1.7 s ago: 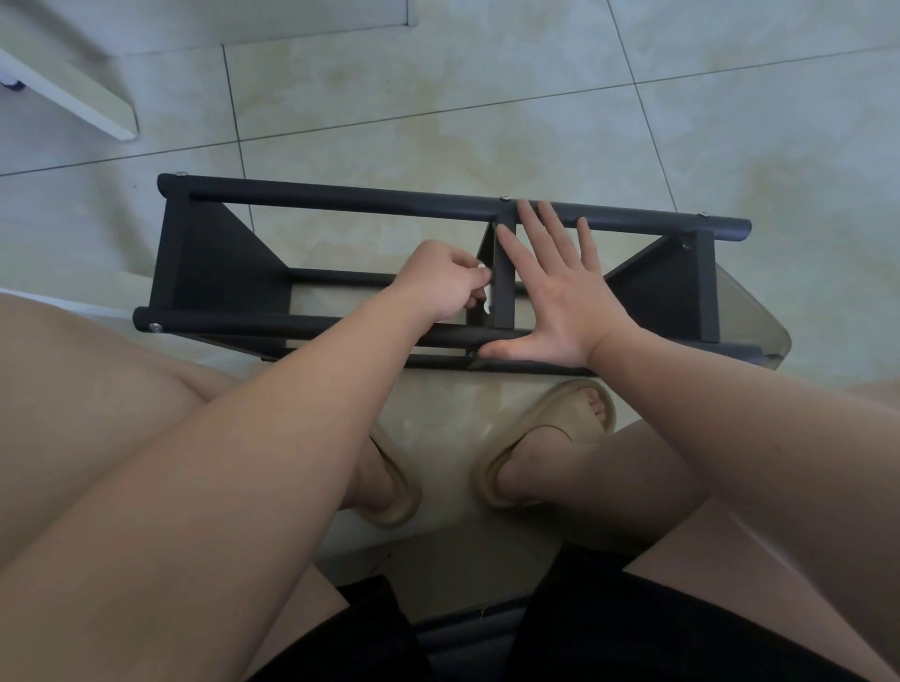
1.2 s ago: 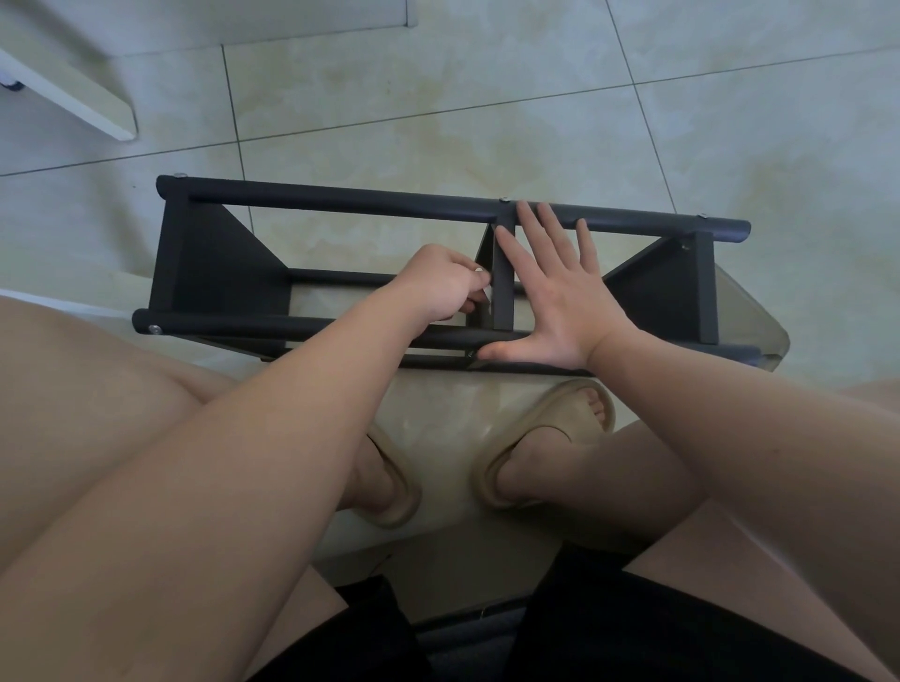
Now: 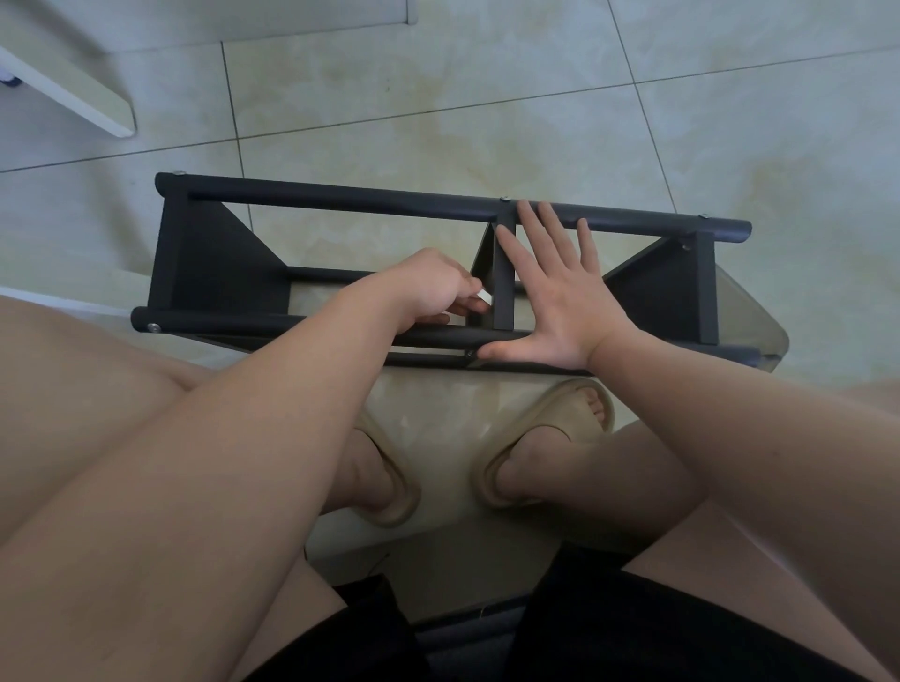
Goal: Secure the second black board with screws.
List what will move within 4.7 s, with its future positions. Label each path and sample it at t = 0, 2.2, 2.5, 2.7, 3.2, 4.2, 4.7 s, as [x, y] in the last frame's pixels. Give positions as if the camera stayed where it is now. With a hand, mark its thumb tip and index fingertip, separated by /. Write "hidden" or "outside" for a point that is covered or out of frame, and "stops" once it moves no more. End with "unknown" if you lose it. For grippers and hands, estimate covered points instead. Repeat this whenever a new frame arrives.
black three-shelf rack: [498, 274] [492, 275] [489, 269] [483, 238] [463, 170] [445, 203] [439, 196]
small silver wrench: [482, 295] [442, 164] [436, 154] [432, 149] [423, 174] [402, 235] [408, 278]
left hand: [477, 279]/[482, 290] [404, 158]/[401, 186] [423, 182]/[426, 199] [406, 148]/[407, 160] [399, 171]/[398, 170] [382, 214]/[379, 226] [399, 270]/[402, 272]
right hand: [475, 348]/[505, 225] [535, 230]/[535, 213] [517, 210]/[530, 220] [508, 166]/[522, 177] [492, 206]/[500, 203] [436, 310]/[451, 213] [420, 302]/[437, 218]

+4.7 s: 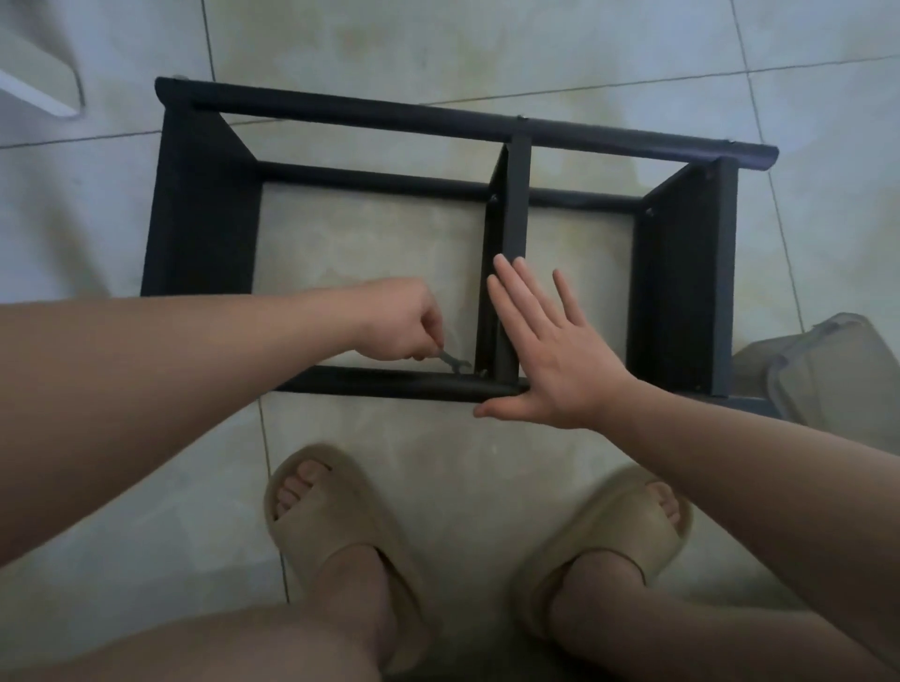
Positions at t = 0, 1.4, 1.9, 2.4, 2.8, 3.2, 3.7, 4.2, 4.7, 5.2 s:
small silver wrench: [450, 360] [486, 332] [488, 332] [488, 333] [485, 342] [483, 351] [484, 363] [477, 360] [486, 323] [486, 321]
left hand: [439, 348]/[444, 353] [489, 336]/[489, 336] [491, 331]/[492, 332] [488, 329]/[489, 334] [478, 336]/[485, 344] [473, 351]/[478, 358] [476, 369]/[473, 375] [472, 355]/[481, 352] [490, 327]/[489, 321] [491, 324]/[487, 314]

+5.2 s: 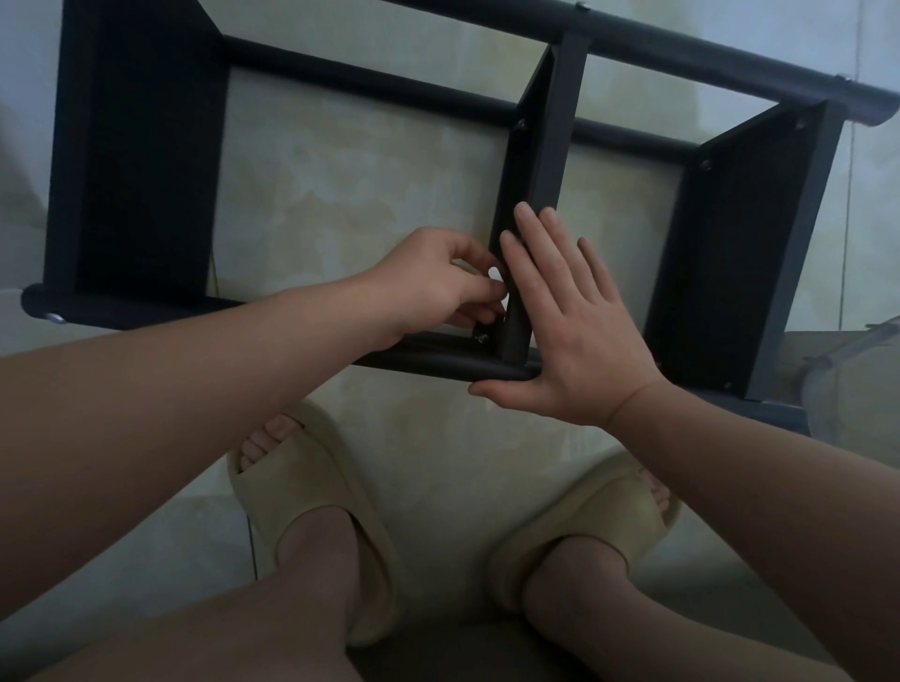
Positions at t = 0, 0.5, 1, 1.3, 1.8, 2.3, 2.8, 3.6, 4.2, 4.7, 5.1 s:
small silver wrench: [498, 283] [496, 291] [496, 300] [494, 305] [490, 320] [490, 336] [487, 319] [496, 285] [494, 296] [494, 301] [495, 309]
left hand: [504, 287]/[500, 274] [501, 287]/[496, 286] [499, 289]/[496, 301] [489, 295]/[494, 309] [476, 319]/[483, 329] [480, 340]/[478, 349] [483, 312]/[490, 310] [502, 287]/[502, 289] [499, 297]/[499, 307] [497, 298]/[499, 308] [491, 299]/[497, 312]

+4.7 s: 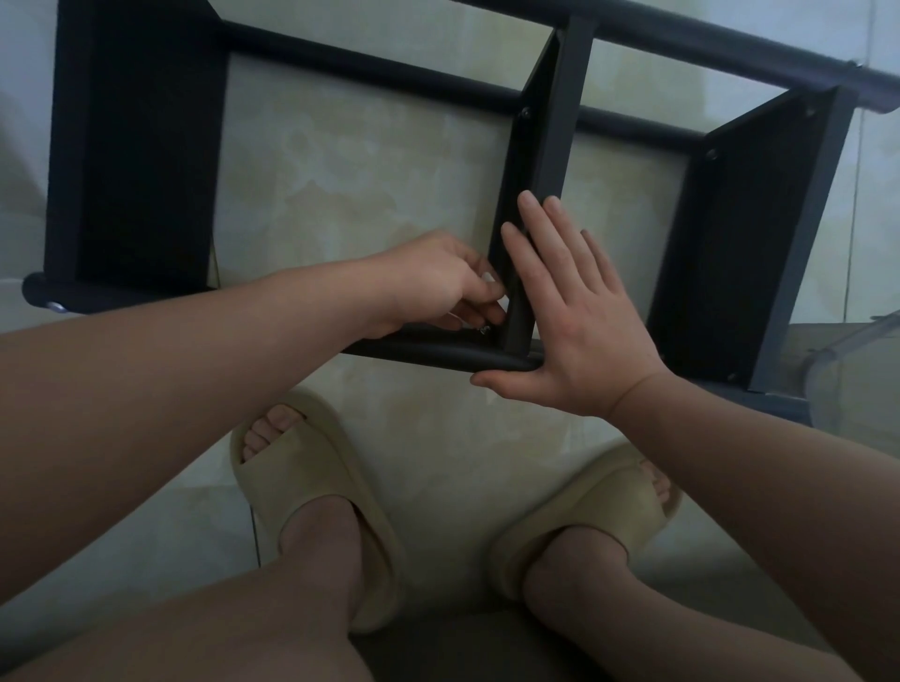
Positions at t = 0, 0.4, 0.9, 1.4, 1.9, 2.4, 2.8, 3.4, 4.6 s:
black three-shelf rack: [534, 184] [535, 185] [535, 186] [535, 185] [538, 191] [532, 212] [534, 214] [565, 299] [616, 482]
small silver wrench: [498, 293] [498, 300] [492, 314] [491, 325] [446, 270] outside outside [522, 222] [527, 464]
left hand: [501, 290]/[502, 299] [494, 291]/[500, 303] [477, 309]/[486, 319] [478, 329]/[482, 339] [432, 276]/[430, 287] outside outside [428, 255]/[425, 251] [498, 485]/[495, 471]
right hand: [470, 365]/[515, 225] [470, 364]/[515, 226] [471, 365]/[516, 225] [471, 366]/[516, 226] [488, 345]/[508, 227] [613, 86]/outside [669, 29]/[667, 21] [706, 357]/[716, 298] [577, 627]/[658, 324]

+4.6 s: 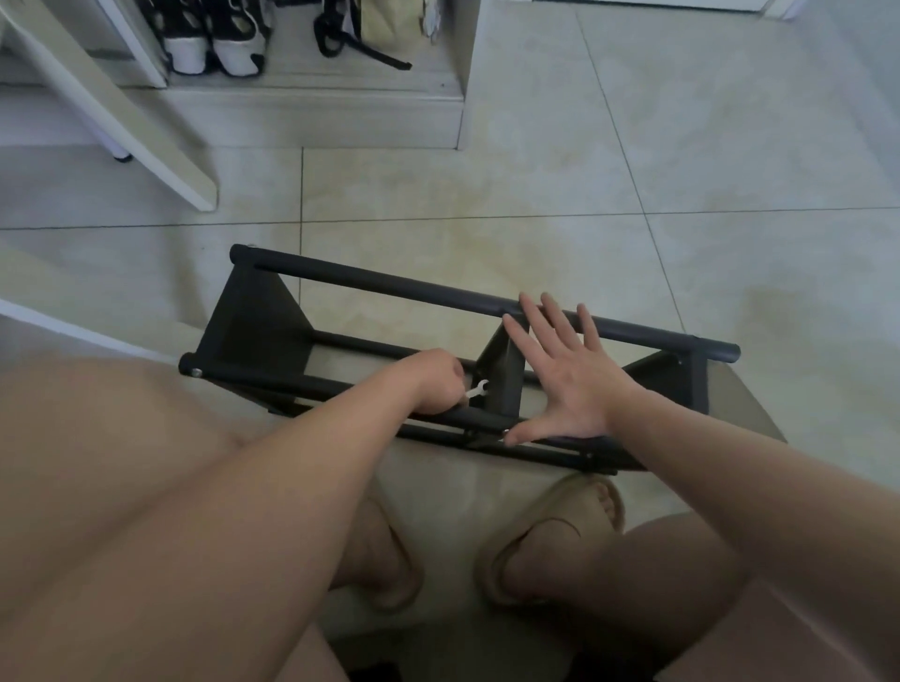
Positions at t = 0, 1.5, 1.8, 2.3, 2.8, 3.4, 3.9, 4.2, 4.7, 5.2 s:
small silver wrench: [475, 391] [495, 370] [495, 369] [495, 372] [495, 374] [494, 381] [492, 390] [491, 397] [485, 391] [493, 376]
left hand: [462, 398]/[462, 401] [497, 363]/[495, 366] [490, 362]/[495, 363] [493, 371]/[498, 369] [491, 366]/[497, 368] [489, 369]/[494, 380] [478, 381]/[487, 398] [479, 395]/[485, 407] [476, 387]/[479, 389] [494, 370]/[496, 379]

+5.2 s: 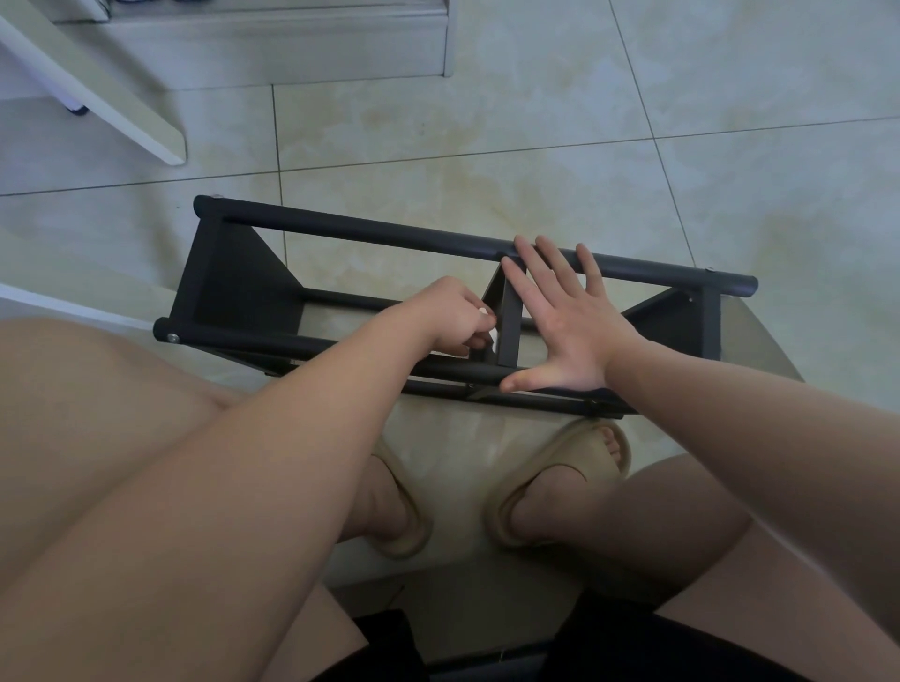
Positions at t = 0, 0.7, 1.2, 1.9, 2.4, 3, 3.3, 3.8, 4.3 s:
small silver wrench: [489, 323] [491, 312] [493, 320] [492, 328] [488, 341] [488, 350] [485, 335] [493, 315] [491, 306]
left hand: [491, 317]/[493, 326] [489, 308]/[496, 305] [488, 318]/[498, 312] [483, 319]/[492, 321] [474, 347]/[482, 340] [477, 361]/[492, 350] [477, 343]/[488, 332] [491, 306]/[490, 311] [492, 300]/[489, 301]

